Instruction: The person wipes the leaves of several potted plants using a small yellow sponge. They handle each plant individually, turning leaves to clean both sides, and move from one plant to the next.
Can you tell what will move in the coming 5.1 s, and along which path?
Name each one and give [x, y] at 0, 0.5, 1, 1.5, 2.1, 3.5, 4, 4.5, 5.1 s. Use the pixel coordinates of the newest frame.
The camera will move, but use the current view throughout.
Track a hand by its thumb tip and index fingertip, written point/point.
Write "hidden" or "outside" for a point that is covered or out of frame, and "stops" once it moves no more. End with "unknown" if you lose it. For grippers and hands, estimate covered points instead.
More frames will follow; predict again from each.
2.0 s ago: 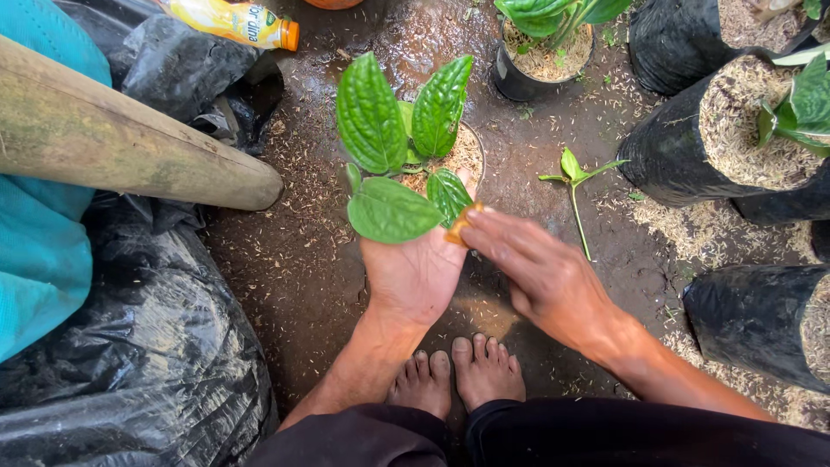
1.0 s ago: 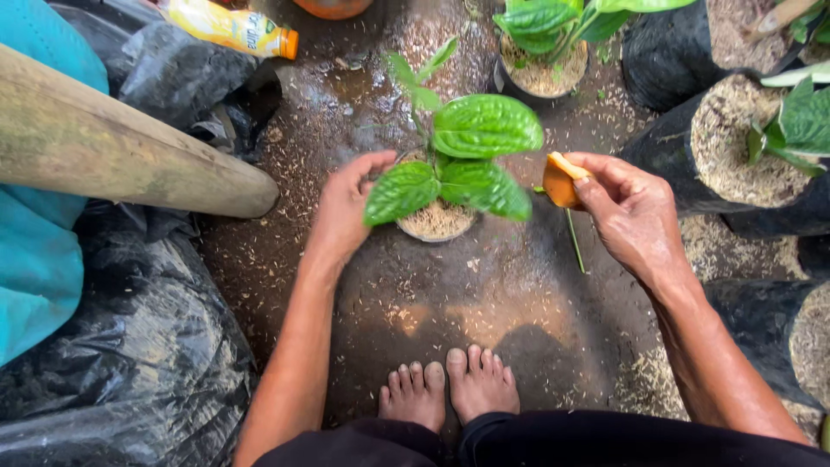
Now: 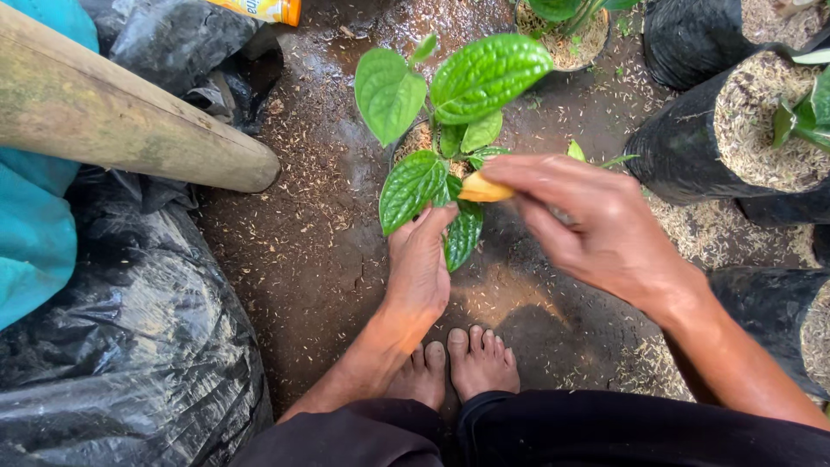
small yellow sponge: [484, 188] [448, 197] [457, 294] [544, 202] hidden [590, 187] [612, 167] [467, 169] [520, 240]
potted plant with dark green heart-shaped leaves: [441, 149] [441, 154] [442, 150] [440, 152] [445, 141] [461, 172] [461, 172] [448, 167] [456, 164]
left hand: [452, 207]/[445, 182] [394, 189]/[452, 164] [382, 184]/[454, 172] [497, 206]/[492, 187] [450, 182]/[466, 184] [365, 178]/[373, 154] [506, 229]/[533, 203] [510, 234]/[508, 183] [460, 184]/[518, 156]
right hand: [519, 202]/[489, 167] [495, 243]/[451, 197] [496, 314]/[460, 283] [565, 215]/[551, 189] [505, 201]/[474, 158] [603, 198]/[592, 178] [633, 182]/[622, 152] [518, 218]/[479, 159] [560, 311]/[517, 255]

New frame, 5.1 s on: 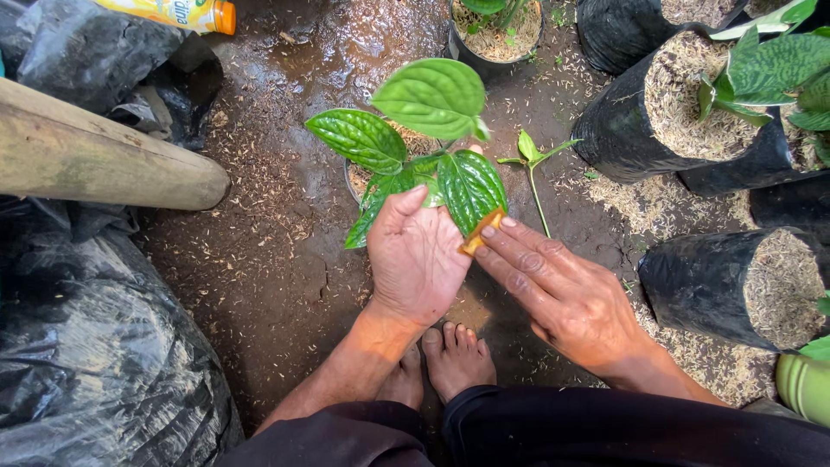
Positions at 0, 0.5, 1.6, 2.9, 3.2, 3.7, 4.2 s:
small yellow sponge: [482, 231] [568, 205] [572, 122] [588, 64] [496, 76] [491, 47] [493, 57]
potted plant with dark green heart-shaped leaves: [412, 162] [412, 174] [420, 170] [438, 168] [430, 163] [432, 163] [436, 161]
left hand: [416, 182]/[471, 149] [492, 254]/[509, 248] [403, 73]/[424, 48] [419, 119]/[414, 80] [424, 88]/[453, 72] [293, 93]/[412, 70] [403, 70]/[456, 63]
right hand: [529, 297]/[480, 246] [586, 214]/[576, 184] [594, 133]/[592, 105] [602, 51]/[599, 20] [516, 92]/[508, 67] [553, 73]/[532, 29] [523, 87]/[516, 55]

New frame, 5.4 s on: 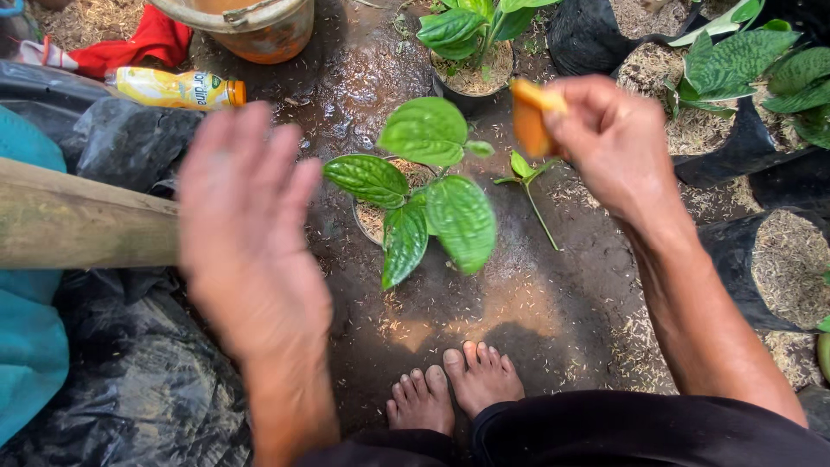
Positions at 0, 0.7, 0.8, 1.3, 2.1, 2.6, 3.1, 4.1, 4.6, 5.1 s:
small yellow sponge: [533, 114] [502, 190] [503, 184] [503, 96] [521, 122] [506, 137] [463, 221] hidden hidden hidden
potted plant with dark green heart-shaped leaves: [412, 192] [412, 192] [412, 192] [412, 192] [402, 187] [278, 100] [250, 100] [257, 104] stops
potted plant with long light green leaves: [475, 45] [475, 45] [475, 45] [469, 42] [484, 52] [482, 69] [430, 153] [438, 149] stops
left hand: [218, 185]/[215, 130] [433, 386]/[417, 371] [433, 384]/[416, 371] [435, 384]/[417, 372] [363, 221]/[368, 210] [278, 158]/[290, 158] [260, 156]/[267, 158] [354, 189]/[368, 188] [343, 213]/[351, 213] [394, 218]/[402, 224]
right hand: [550, 115]/[542, 92] [509, 184]/[499, 174] [513, 174]/[503, 165] [503, 60]/[501, 88] [523, 96]/[514, 108] [512, 117]/[504, 132] [466, 192]/[460, 199] unknown

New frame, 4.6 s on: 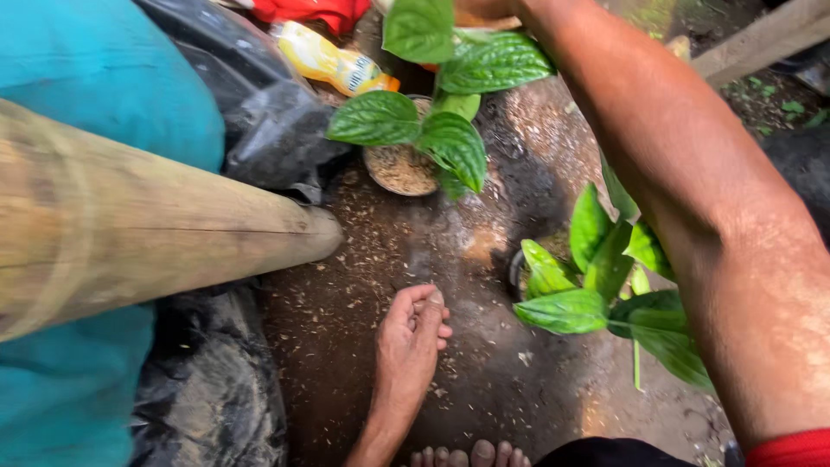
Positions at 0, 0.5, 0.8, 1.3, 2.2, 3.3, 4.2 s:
small yellow sponge: hidden hidden [794, 196] outside outside [600, 450] [569, 425]
potted plant with long light green leaves: [586, 279] [586, 279] [586, 279] [586, 279] [567, 310] [563, 310] [580, 308]
left hand: [435, 299]/[437, 290] [494, 340]/[492, 336] [602, 402]/[600, 377] [613, 380]/[637, 374] [581, 406]/[631, 381] [576, 400]/[619, 365] [544, 348]/[524, 302]
right hand: [437, 46]/[451, 32] [588, 213]/[599, 188] [772, 181]/[784, 158] outside outside outside [592, 439]/[578, 404]

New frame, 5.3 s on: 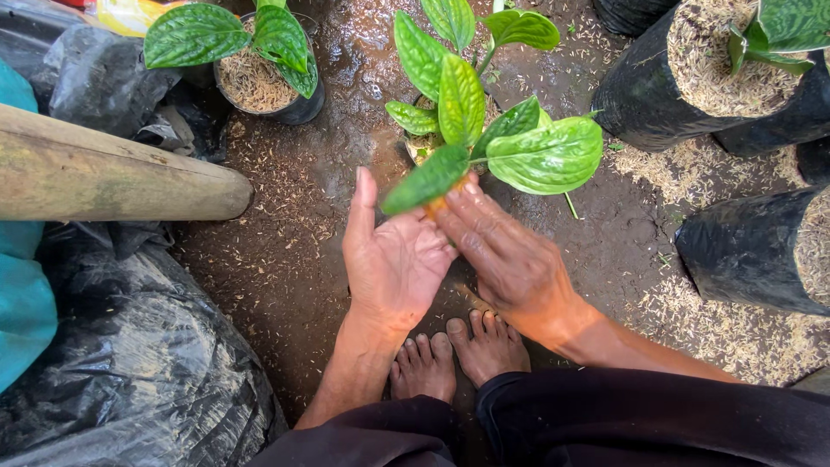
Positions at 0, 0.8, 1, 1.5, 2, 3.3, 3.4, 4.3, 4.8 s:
small yellow sponge: [441, 200] [433, 254] [472, 226] [450, 221] [533, 213] [488, 218] [455, 210] [492, 251] hidden
potted plant with long light green leaves: [460, 130] [460, 138] [467, 129] [476, 128] [466, 121] [444, 118] [440, 113] [445, 126] [444, 113]
left hand: [356, 178]/[454, 168] [408, 182]/[461, 166] [457, 211]/[466, 176] [395, 183]/[467, 166] [426, 193]/[415, 187] [447, 165]/[440, 152] [451, 174]/[440, 152] [427, 168]/[444, 157] [415, 156]/[435, 143]
right hand: [479, 265]/[440, 209] [495, 283]/[447, 246] [514, 257]/[486, 222] [476, 286]/[446, 235] [549, 217]/[539, 198] [521, 226]/[511, 205] [505, 218]/[490, 195] [553, 255]/[499, 233] [528, 195]/[484, 172]

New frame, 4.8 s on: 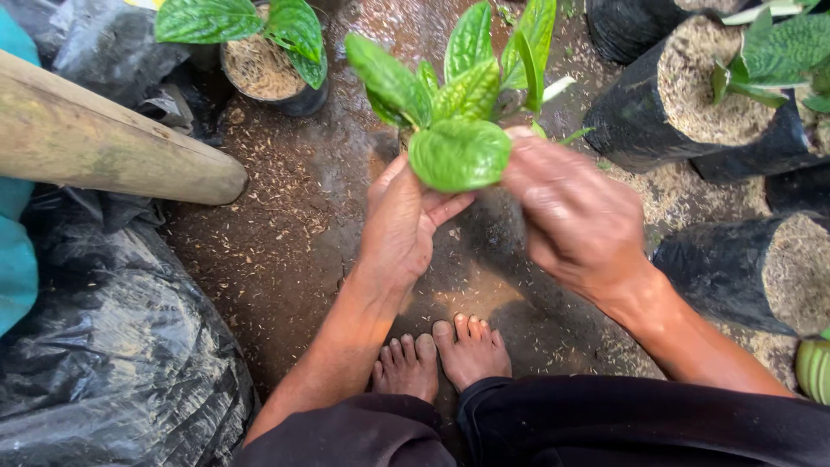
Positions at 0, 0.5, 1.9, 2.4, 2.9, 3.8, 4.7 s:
small yellow sponge: hidden hidden [481, 138] [463, 103] [473, 100] [438, 99] [459, 134]
potted plant with long light green leaves: [454, 110] [451, 125] [456, 135] [463, 139] [460, 140] [459, 136] [463, 127]
left hand: [424, 148]/[443, 139] [420, 152]/[442, 145] [433, 146]/[434, 74] [441, 118]/[441, 106] [453, 120]/[451, 103] [432, 77]/[434, 103] [416, 83]/[427, 102]
right hand: [533, 191]/[497, 163] [521, 246]/[483, 213] [508, 140]/[503, 114] [485, 135]/[494, 108] [488, 123]/[498, 98] [459, 150]/[445, 112] [480, 161]/[469, 132]

